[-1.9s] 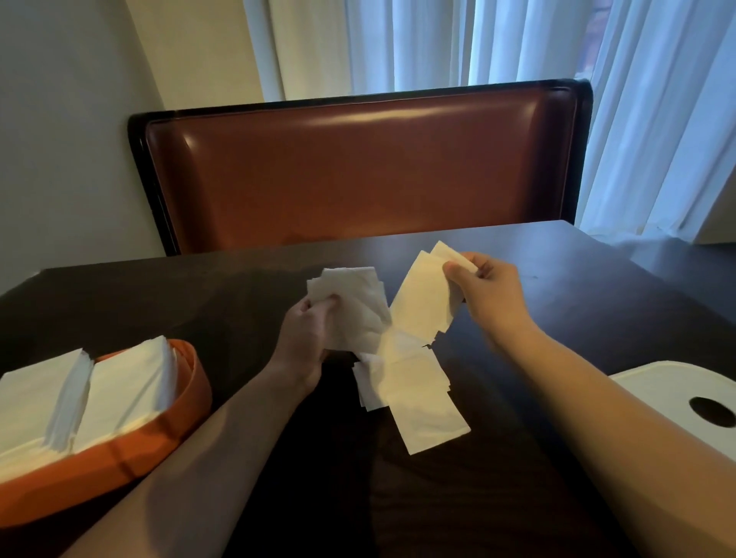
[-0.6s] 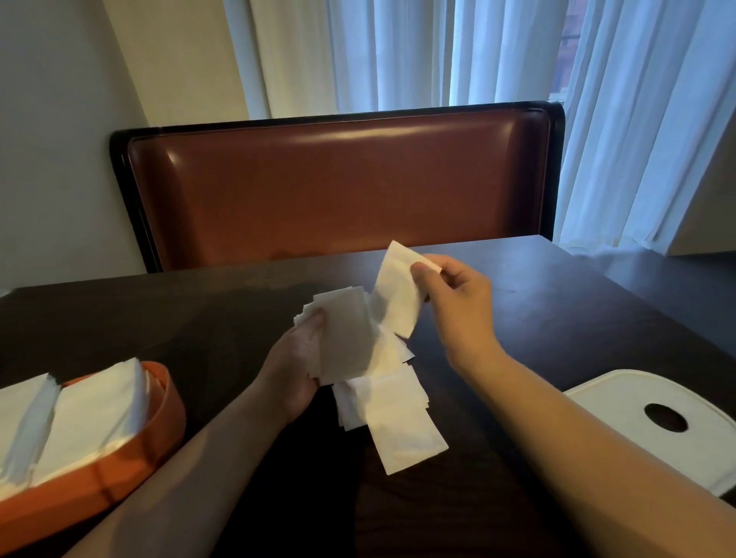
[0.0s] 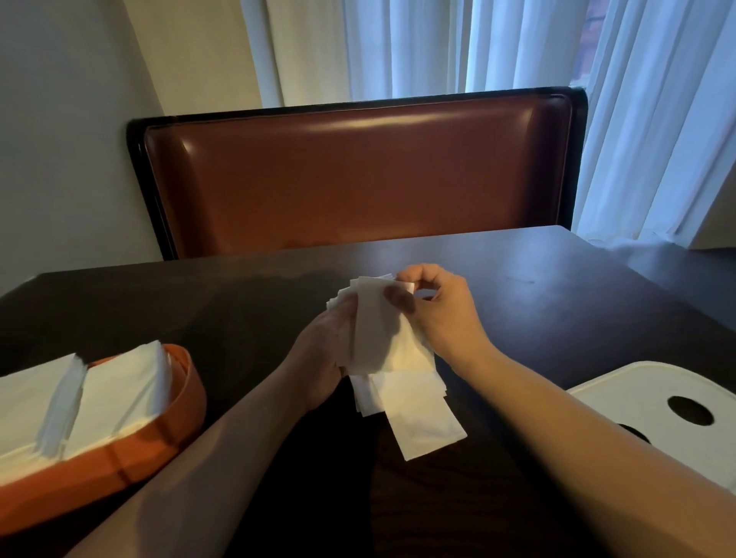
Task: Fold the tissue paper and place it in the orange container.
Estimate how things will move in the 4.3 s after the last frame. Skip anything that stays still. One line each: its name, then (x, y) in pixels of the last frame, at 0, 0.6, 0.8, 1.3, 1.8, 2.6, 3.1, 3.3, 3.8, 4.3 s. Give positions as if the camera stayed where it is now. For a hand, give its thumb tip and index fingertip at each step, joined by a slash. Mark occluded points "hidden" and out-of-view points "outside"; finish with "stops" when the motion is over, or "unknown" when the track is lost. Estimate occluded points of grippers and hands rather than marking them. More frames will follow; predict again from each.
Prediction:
stack of folded white tissues: (370, 326) (370, 334) (368, 332) (373, 331) (371, 333) (348, 307) (371, 337) (374, 334) (380, 325) (387, 318)
left hand: (357, 288)/(385, 302) (358, 294)/(385, 313) (352, 292)/(381, 307) (348, 300)/(372, 311) (345, 299)/(375, 316) (317, 283)/(344, 285) (334, 288)/(370, 303) (339, 287)/(377, 306) (336, 284)/(377, 307) (334, 273)/(354, 301)
right hand: (388, 284)/(394, 287) (388, 289)/(400, 282) (389, 298)/(402, 306) (400, 286)/(410, 288) (385, 293)/(391, 297) (433, 256)/(414, 255) (377, 303)/(375, 302) (381, 294)/(380, 292) (402, 277)/(399, 278) (402, 286)/(391, 280)

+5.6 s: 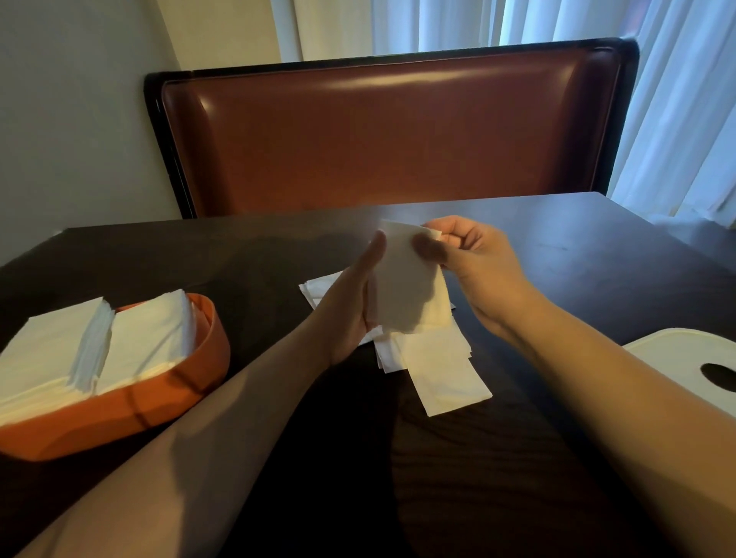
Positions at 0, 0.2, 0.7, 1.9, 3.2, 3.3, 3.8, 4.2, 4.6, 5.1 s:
stack of folded white tissues: (409, 278) (401, 279) (352, 256) (398, 291) (319, 256) (319, 257) (321, 256) (387, 294) (395, 296) (386, 271)
white tissue sheets: (437, 367) (437, 367) (439, 369) (435, 291) hidden hidden hidden hidden hidden hidden
white tissue sheet: (371, 322) (371, 322) (371, 322) (371, 322) (371, 322) (369, 323) (400, 281) (383, 268) (391, 269) (379, 273)
left hand: (388, 236)/(419, 261) (411, 271)/(424, 270) (356, 237)/(369, 222) (374, 236)/(443, 266) (327, 231)/(338, 228) (328, 233)/(337, 229) (337, 234)/(344, 232) (356, 228)/(431, 268) (410, 303)/(437, 288) (351, 228)/(413, 247)
right hand: (416, 239)/(413, 236) (418, 236)/(413, 241) (429, 345)/(433, 334) (409, 271)/(412, 261) (391, 291)/(421, 277) (386, 295)/(414, 290) (422, 258)/(418, 245) (407, 240)/(401, 239) (429, 218)/(427, 229) (399, 248)/(407, 264)

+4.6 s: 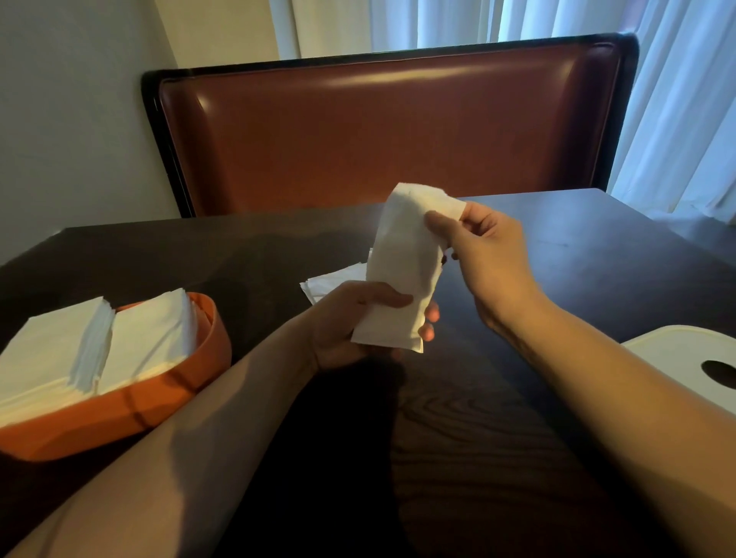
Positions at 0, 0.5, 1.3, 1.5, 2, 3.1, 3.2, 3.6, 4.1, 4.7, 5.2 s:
stack of folded white tissues: (397, 293) (387, 269) (283, 257) (284, 257) (323, 260) (370, 278) (371, 277) (372, 269) (310, 197) (131, 288) (156, 321)
white tissue sheet: (403, 265) (388, 269) hidden hidden hidden hidden hidden hidden hidden hidden hidden
folded white tissue: (333, 283) (333, 283) (333, 283) (308, 271) (333, 218) hidden hidden hidden hidden hidden hidden
left hand: (412, 301)/(439, 285) (352, 225)/(414, 244) (284, 235)/(306, 244) (280, 236)/(307, 250) (320, 228)/(345, 242) (347, 277)/(348, 250) (348, 287)/(352, 256) (351, 267)/(356, 261) (289, 184)/(263, 180) (111, 281)/(73, 270) (72, 340)/(65, 321)
right hand: (430, 215)/(429, 227) (401, 245)/(409, 262) (369, 260)/(396, 285) (343, 278)/(362, 281) (386, 234)/(376, 232) (376, 286)/(381, 271) (365, 297)/(380, 282) (376, 280)/(373, 270) (331, 195)/(318, 185) (132, 279)/(157, 246) (156, 308)/(159, 256)

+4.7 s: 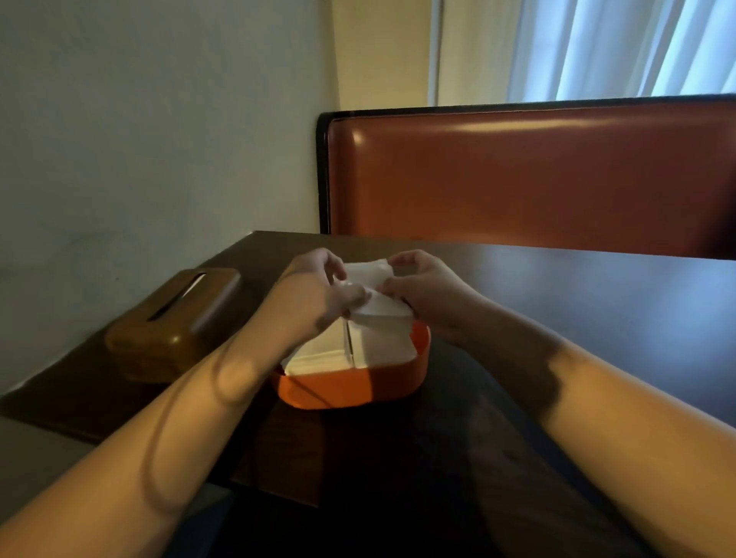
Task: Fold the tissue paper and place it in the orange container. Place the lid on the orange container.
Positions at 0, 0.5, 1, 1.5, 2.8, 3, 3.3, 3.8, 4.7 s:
orange oval tissue container: (353, 362) (353, 362) (372, 368) (591, 414) (601, 417) stops
white lid with two holes: outside outside outside outside outside outside outside outside (597, 374)
stack of folded white tissues: (374, 293) (376, 322) (394, 344) (616, 390) (651, 378) (651, 378) (651, 378) hidden hidden
left hand: (370, 287)/(350, 275) (339, 325)/(334, 310) (356, 334)/(353, 316) (566, 370)/(556, 339) outside outside outside outside (578, 426)/(585, 328)
right hand: (375, 287)/(385, 263) (383, 312)/(386, 272) (392, 338)/(379, 328) (597, 390)/(574, 358) outside outside outside outside (631, 445)/(597, 318)

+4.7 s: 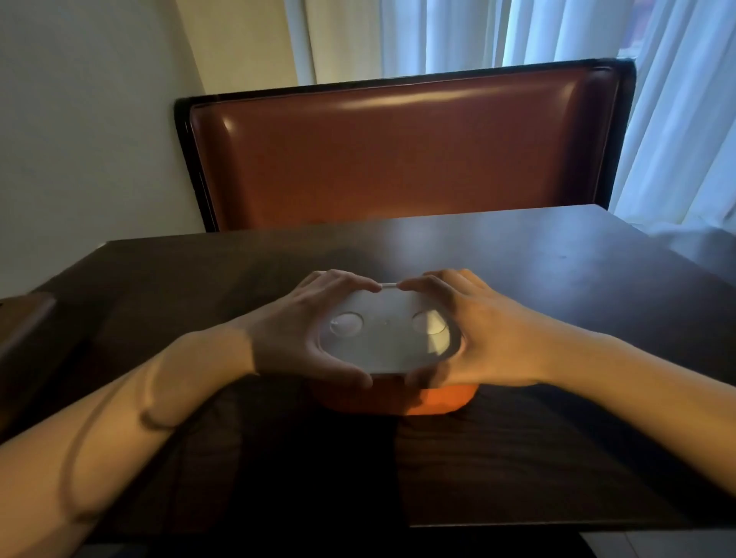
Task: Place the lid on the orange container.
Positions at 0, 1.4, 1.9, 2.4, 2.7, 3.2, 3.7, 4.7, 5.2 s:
orange oval tissue container: (393, 374) (393, 374) (393, 374) (393, 374) (393, 374) (393, 374) (394, 382) (278, 297) (126, 344)
left hand: (367, 381)/(385, 289) (382, 381)/(386, 307) (384, 345)/(379, 290) (384, 352)/(377, 290) (400, 328)/(382, 284) (400, 327)/(386, 282) (411, 334)/(386, 285) (272, 293)/(272, 281) (121, 299)/(116, 317)
right hand: (409, 387)/(394, 278) (382, 361)/(384, 286) (379, 358)/(390, 281) (378, 354)/(388, 287) (379, 357)/(390, 283) (377, 372)/(385, 283) (376, 378)/(385, 287) (311, 281)/(314, 291) (136, 318)/(187, 327)

